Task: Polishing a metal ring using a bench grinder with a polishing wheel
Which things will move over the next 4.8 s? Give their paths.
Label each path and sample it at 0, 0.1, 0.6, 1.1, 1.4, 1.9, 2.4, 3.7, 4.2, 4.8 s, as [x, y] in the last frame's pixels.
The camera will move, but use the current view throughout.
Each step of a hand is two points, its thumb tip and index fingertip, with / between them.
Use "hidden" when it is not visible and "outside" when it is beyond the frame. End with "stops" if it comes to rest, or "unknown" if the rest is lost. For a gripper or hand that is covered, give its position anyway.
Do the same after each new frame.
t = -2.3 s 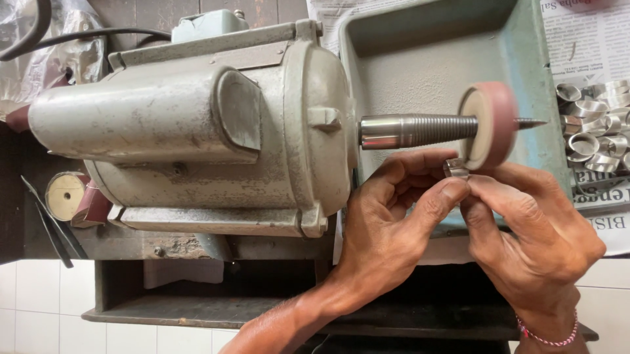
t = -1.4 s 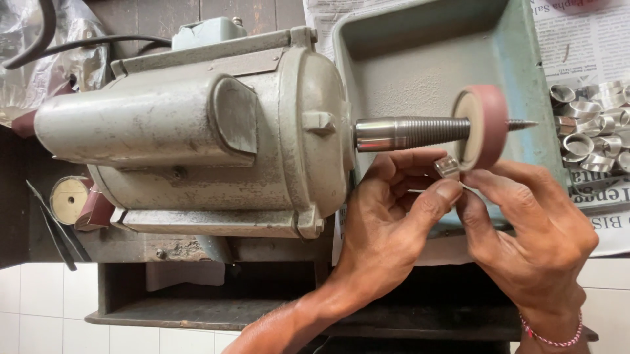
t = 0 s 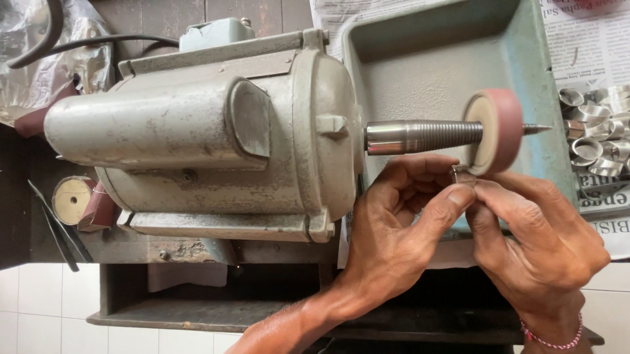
left hand: [463, 193]/[453, 168] [462, 191]/[453, 167] [460, 188]/[452, 164] [463, 198]/[459, 174] [463, 195]/[457, 172] [462, 187]/[457, 164] [464, 180]/[463, 161] [461, 187]/[456, 166] [463, 180]/[457, 164] [466, 199]/[454, 172]

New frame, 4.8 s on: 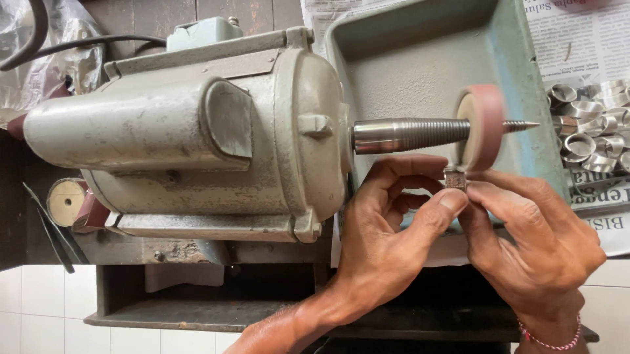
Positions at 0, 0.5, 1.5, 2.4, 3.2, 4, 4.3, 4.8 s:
wide silver ring: [455, 179] [449, 187] [449, 170] [448, 166] [450, 168] [458, 186] stops
left hand: [454, 197]/[443, 170] [447, 204]/[438, 176] [447, 183]/[449, 161] [447, 178]/[449, 164] [450, 179]/[449, 166] [455, 206]/[449, 176] [464, 210]/[447, 175] [447, 202]/[448, 172]
right hand: [466, 184]/[470, 185] [466, 196]/[462, 187] [473, 177]/[463, 176] [471, 175]/[468, 178] [474, 178]/[466, 179] [475, 196]/[472, 193] [468, 190]/[469, 197] [475, 183]/[481, 178]

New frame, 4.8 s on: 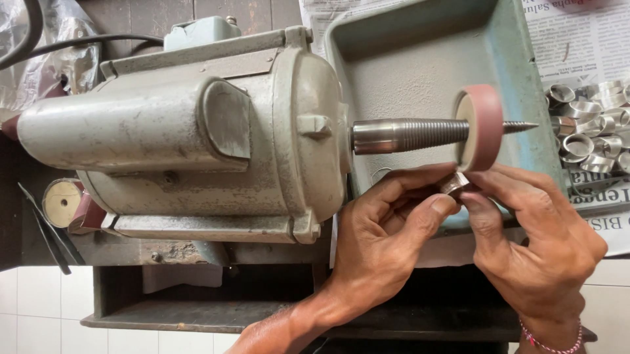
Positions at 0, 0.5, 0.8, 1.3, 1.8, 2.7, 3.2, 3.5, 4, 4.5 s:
wide silver ring: [454, 184] [456, 182] [454, 181] [452, 171] [449, 167] [449, 164] [454, 192] [451, 198] [449, 188] [449, 175]
left hand: [445, 203]/[447, 172] [445, 192]/[441, 167] [439, 189]/[438, 164] [443, 181]/[437, 160] [440, 175]/[433, 156] [441, 171]/[434, 155] [441, 206]/[439, 182] [440, 212]/[437, 186] [442, 202]/[444, 172] [443, 188]/[444, 162]
right hand: [473, 184]/[479, 178] [474, 185]/[482, 183] [472, 183]/[476, 180] [471, 177]/[476, 172] [470, 175]/[475, 167] [473, 171]/[474, 170] [471, 191]/[483, 188] [471, 194]/[479, 192] [463, 196]/[475, 195] [463, 191]/[471, 188]

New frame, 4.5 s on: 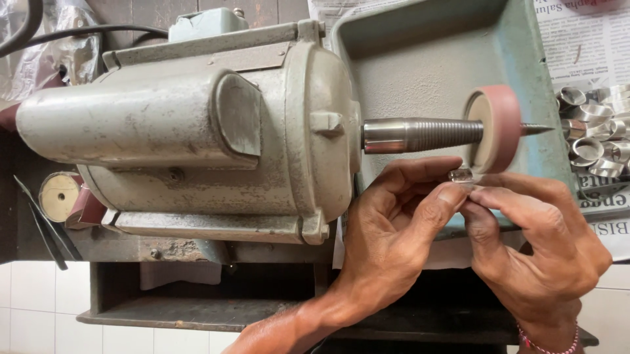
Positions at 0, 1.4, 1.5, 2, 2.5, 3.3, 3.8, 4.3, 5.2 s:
left hand: [456, 190]/[457, 164] [457, 173]/[458, 159] [455, 171]/[457, 157] [458, 192]/[454, 164] [462, 194]/[451, 162] [453, 200]/[448, 169] [458, 196]/[454, 166] [459, 189]/[454, 161] [456, 178]/[454, 165]
right hand: [474, 193]/[482, 191] [477, 182]/[478, 181] [479, 181]/[477, 181] [482, 192]/[478, 187] [486, 185]/[481, 183] [476, 189]/[477, 187] [477, 187]/[477, 186] [484, 179]/[477, 181] [478, 178]/[475, 181]

